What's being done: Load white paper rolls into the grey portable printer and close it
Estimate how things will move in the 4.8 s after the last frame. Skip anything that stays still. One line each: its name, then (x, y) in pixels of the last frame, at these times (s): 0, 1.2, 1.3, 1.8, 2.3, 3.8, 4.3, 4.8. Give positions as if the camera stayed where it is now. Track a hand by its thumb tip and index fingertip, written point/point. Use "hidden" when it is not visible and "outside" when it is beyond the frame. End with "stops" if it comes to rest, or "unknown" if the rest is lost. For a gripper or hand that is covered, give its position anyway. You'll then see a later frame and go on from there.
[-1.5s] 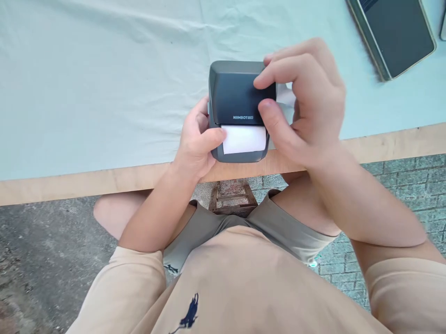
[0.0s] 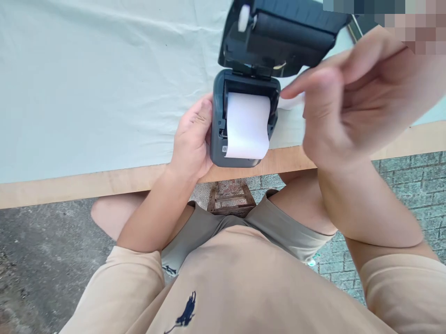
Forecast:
grey portable printer: (244, 115) (236, 110) (235, 110) (238, 110) (238, 100) (243, 115) (244, 115) (248, 117)
white paper roll with wide black core: (248, 116) (363, 32) (330, 60) (337, 57) stops
white paper roll with narrow core: (290, 104) (290, 104) (290, 104) (299, 86) (257, 121) (245, 116) (242, 147) (246, 149)
left hand: (208, 94)/(230, 98) (197, 89)/(224, 95) (198, 88)/(225, 95) (199, 85)/(229, 90) (207, 88)/(231, 100) (236, 135)/(231, 109) (228, 106)/(238, 98) (212, 96)/(231, 101)
right hand: (312, 73)/(306, 87) (347, 65)/(356, 28) (326, 79)/(336, 54) (295, 100)/(297, 81) (258, 128)/(238, 109) outside/(287, 1) (244, 122)/(256, 73) (277, 96)/(291, 62)

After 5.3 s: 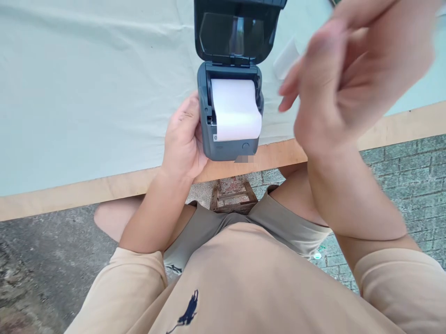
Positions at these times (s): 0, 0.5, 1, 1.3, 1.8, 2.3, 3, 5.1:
grey portable printer: (231, 108) (233, 107) (219, 104) (222, 103) (221, 101) (219, 89) (233, 108) (230, 108)
white paper roll with wide black core: (287, 61) (287, 61) (287, 61) (287, 61) (326, 42) (241, 117) (234, 105) (230, 106)
white paper roll with narrow core: (235, 100) (238, 114) (304, 96) (312, 96) (292, 99) stops
left hand: (196, 92)/(216, 93) (203, 94)/(223, 96) (181, 92)/(205, 87) (185, 90)/(207, 84) (188, 88)/(208, 86) (192, 90)/(212, 91) (195, 93)/(217, 93) (189, 97)/(214, 94)
right hand: (279, 46)/(264, 80) (252, 111)/(234, 94) (296, 112)/(296, 90) (300, 115)/(304, 84) (319, 72)/(337, 21) (260, 115)/(256, 94) (276, 72)/(270, 3) unknown

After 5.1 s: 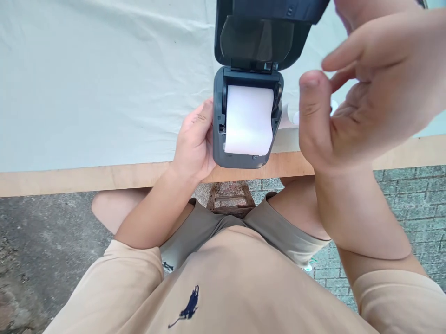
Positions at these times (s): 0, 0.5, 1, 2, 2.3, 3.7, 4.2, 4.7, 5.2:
white paper roll with wide black core: (249, 111) (252, 120) (433, 9) (366, 76) stops
white paper roll with narrow core: (291, 118) (291, 118) (291, 118) (303, 146) (260, 136) (246, 110) (251, 111) (246, 146) (248, 147)
left hand: (209, 97)/(235, 98) (220, 101)/(237, 111) (208, 93)/(234, 96) (209, 93)/(237, 93) (218, 95)/(236, 103) (212, 91)/(236, 96) (239, 131)/(239, 99) (235, 128)/(236, 97) (217, 98)/(240, 99)

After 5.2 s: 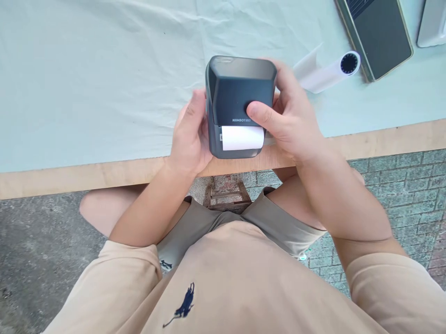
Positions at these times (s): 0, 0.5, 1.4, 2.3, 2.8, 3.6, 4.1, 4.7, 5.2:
grey portable printer: (240, 106) (242, 102) (244, 108) (206, 89) (208, 90) (212, 92) (222, 93) (220, 97) (222, 99)
white paper roll with wide black core: (333, 73) (333, 73) (333, 73) (333, 73) (333, 73) (313, 85) (229, 89) (223, 98) (228, 128)
white paper roll with narrow core: (242, 137) (243, 134) (250, 103) (298, 59) (261, 85) stops
left hand: (210, 88)/(232, 90) (206, 83)/(226, 86) (215, 87)/(233, 86) (171, 71)/(193, 76) (195, 89)/(199, 80) (205, 92)/(208, 79) (218, 108)/(211, 80) (217, 111)/(208, 80) (216, 115)/(212, 84)
right hand: (247, 108)/(250, 67) (252, 132)/(269, 70) (253, 116)/(236, 85) (295, 85)/(294, 57) (361, 45)/(378, 8) (318, 106)/(268, 77) (235, 101)/(229, 80) (241, 76)/(227, 62) (239, 83)/(234, 79)

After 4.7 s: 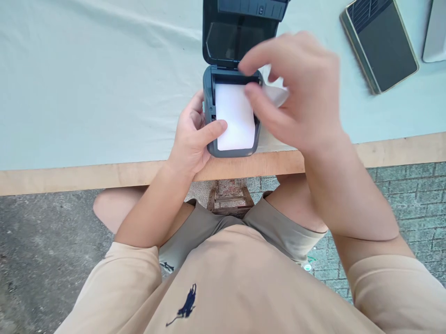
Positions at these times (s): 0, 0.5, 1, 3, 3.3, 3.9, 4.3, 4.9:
white paper roll with wide black core: (234, 107) (238, 134) (233, 139) (392, 44) (343, 87) (320, 82) (320, 82) (311, 103)
white paper roll with narrow core: (276, 96) (276, 96) (276, 96) (276, 96) (276, 96) (296, 78) (274, 88) (244, 101)
left hand: (229, 118)/(222, 90) (228, 122)/(225, 94) (222, 106)/(227, 94) (202, 87)/(229, 90) (201, 85)/(229, 88) (200, 83)/(227, 91) (200, 84)/(227, 91) (208, 88)/(229, 94)
right hand: (254, 88)/(241, 75) (252, 94)/(247, 90) (236, 114)/(249, 69) (360, 81)/(372, 50) (332, 101)/(355, 63) (291, 91)/(298, 66) unknown

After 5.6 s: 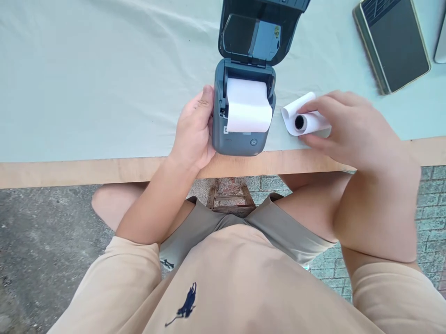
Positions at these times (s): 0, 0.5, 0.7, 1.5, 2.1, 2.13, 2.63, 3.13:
white paper roll with wide black core: (311, 122) (360, 66) (350, 70) stops
white paper roll with narrow core: (247, 98) (247, 97) (247, 97) (237, 120) (244, 135) (243, 135) (238, 128) (245, 99)
left hand: (204, 78)/(233, 88) (209, 76)/(233, 87) (209, 76)/(234, 87) (205, 72)/(235, 89) (235, 96)/(240, 86) (235, 95)/(240, 87) (205, 74)/(231, 88) (210, 77)/(232, 82)
right hand: (302, 136)/(298, 118) (335, 92)/(365, 63) (349, 84)/(397, 30) (264, 111)/(251, 77) (252, 113)/(264, 64) (251, 114)/(265, 65) (255, 143)/(265, 55) (269, 67)/(280, 76)

